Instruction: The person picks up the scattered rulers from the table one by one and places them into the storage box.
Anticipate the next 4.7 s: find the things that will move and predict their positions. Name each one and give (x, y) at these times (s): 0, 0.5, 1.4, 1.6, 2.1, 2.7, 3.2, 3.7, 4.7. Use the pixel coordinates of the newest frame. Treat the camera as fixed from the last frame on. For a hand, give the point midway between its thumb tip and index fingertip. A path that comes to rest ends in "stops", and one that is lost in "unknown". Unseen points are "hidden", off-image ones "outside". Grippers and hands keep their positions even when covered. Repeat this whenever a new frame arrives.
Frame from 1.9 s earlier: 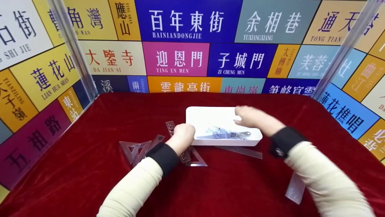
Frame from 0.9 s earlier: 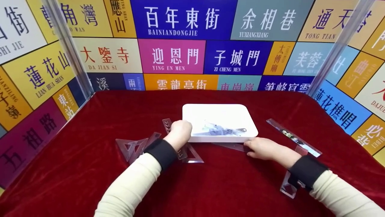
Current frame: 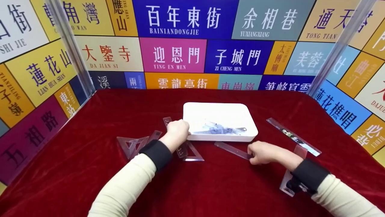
slim clear straight ruler: (233, 151) (241, 156) (223, 124) (222, 125) hidden hidden hidden hidden hidden
clear stencil ruler with cut-out shapes: (174, 138) (174, 138) (174, 138) (174, 138) (174, 138) (179, 138) (187, 141) (176, 155) (196, 118)
left hand: (192, 130) (186, 138) (178, 154) (177, 153) (178, 153) (187, 143) (182, 148) (176, 152) (181, 119)
right hand: (256, 156) (265, 161) (237, 118) (235, 121) (241, 118) (272, 144) stops

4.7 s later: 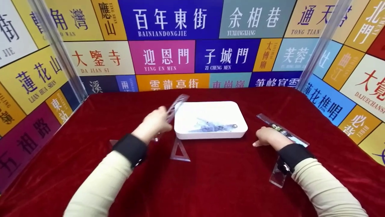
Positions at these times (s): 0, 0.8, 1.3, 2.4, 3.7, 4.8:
clear plastic set square: (132, 148) (132, 148) (132, 148) (135, 148) (144, 147) (199, 120)
left hand: (171, 119) (212, 118) (208, 111) (142, 150) (148, 149) (203, 113)

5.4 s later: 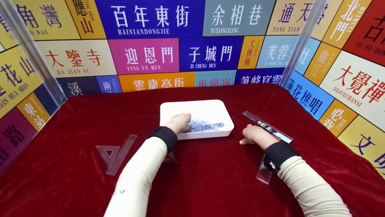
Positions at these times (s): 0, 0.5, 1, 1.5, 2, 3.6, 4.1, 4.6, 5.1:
wide clear straight ruler: (265, 166) (265, 166) (265, 166) (267, 162) (264, 159) (200, 121) stops
left hand: (191, 120) (170, 129) (158, 156) stops
right hand: (248, 138) (249, 138) (271, 142) (271, 151) (268, 151) (200, 119) (223, 90) unknown

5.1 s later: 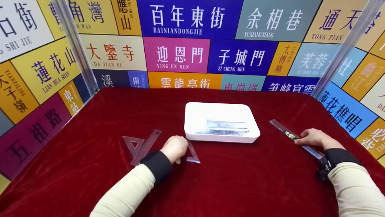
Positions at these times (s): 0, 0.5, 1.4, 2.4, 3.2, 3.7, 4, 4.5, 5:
long clear ruler with cartoon print: (297, 139) (297, 139) (242, 107) (224, 129) stops
narrow clear set square: (192, 154) (192, 154) (192, 154) (192, 154) (192, 154) (191, 153) (191, 152) (191, 150) (189, 147)
left hand: (181, 153) (181, 153) (182, 153) (182, 152) (182, 152) (198, 158) (197, 156) (199, 155) (196, 147)
right hand: (300, 138) (300, 139) (249, 107) (231, 121) (281, 138) (281, 138) (281, 139) (260, 120) (258, 124)

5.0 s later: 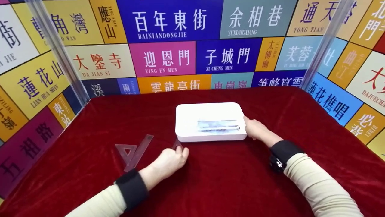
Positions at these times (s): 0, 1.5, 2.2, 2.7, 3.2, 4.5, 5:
narrow clear set square: (179, 149) (203, 120) hidden hidden hidden hidden hidden
left hand: (187, 148) (198, 111) (150, 117) (139, 141) (130, 147) (126, 154) (127, 151)

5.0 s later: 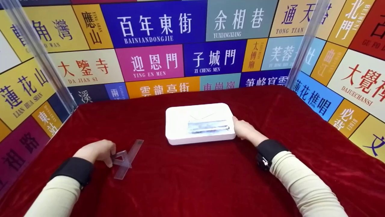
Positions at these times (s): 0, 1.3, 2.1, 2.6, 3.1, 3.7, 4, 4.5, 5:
broad clear set square: (120, 159) (199, 120) hidden hidden hidden hidden hidden hidden hidden
clear straight ruler: (129, 159) (129, 159) (129, 159) (129, 159) (130, 159) (132, 160) (129, 160) (145, 131) (192, 118)
left hand: (116, 157) (197, 124) (182, 122) (141, 149) (138, 154) (138, 154) (137, 154) (152, 127) (195, 120)

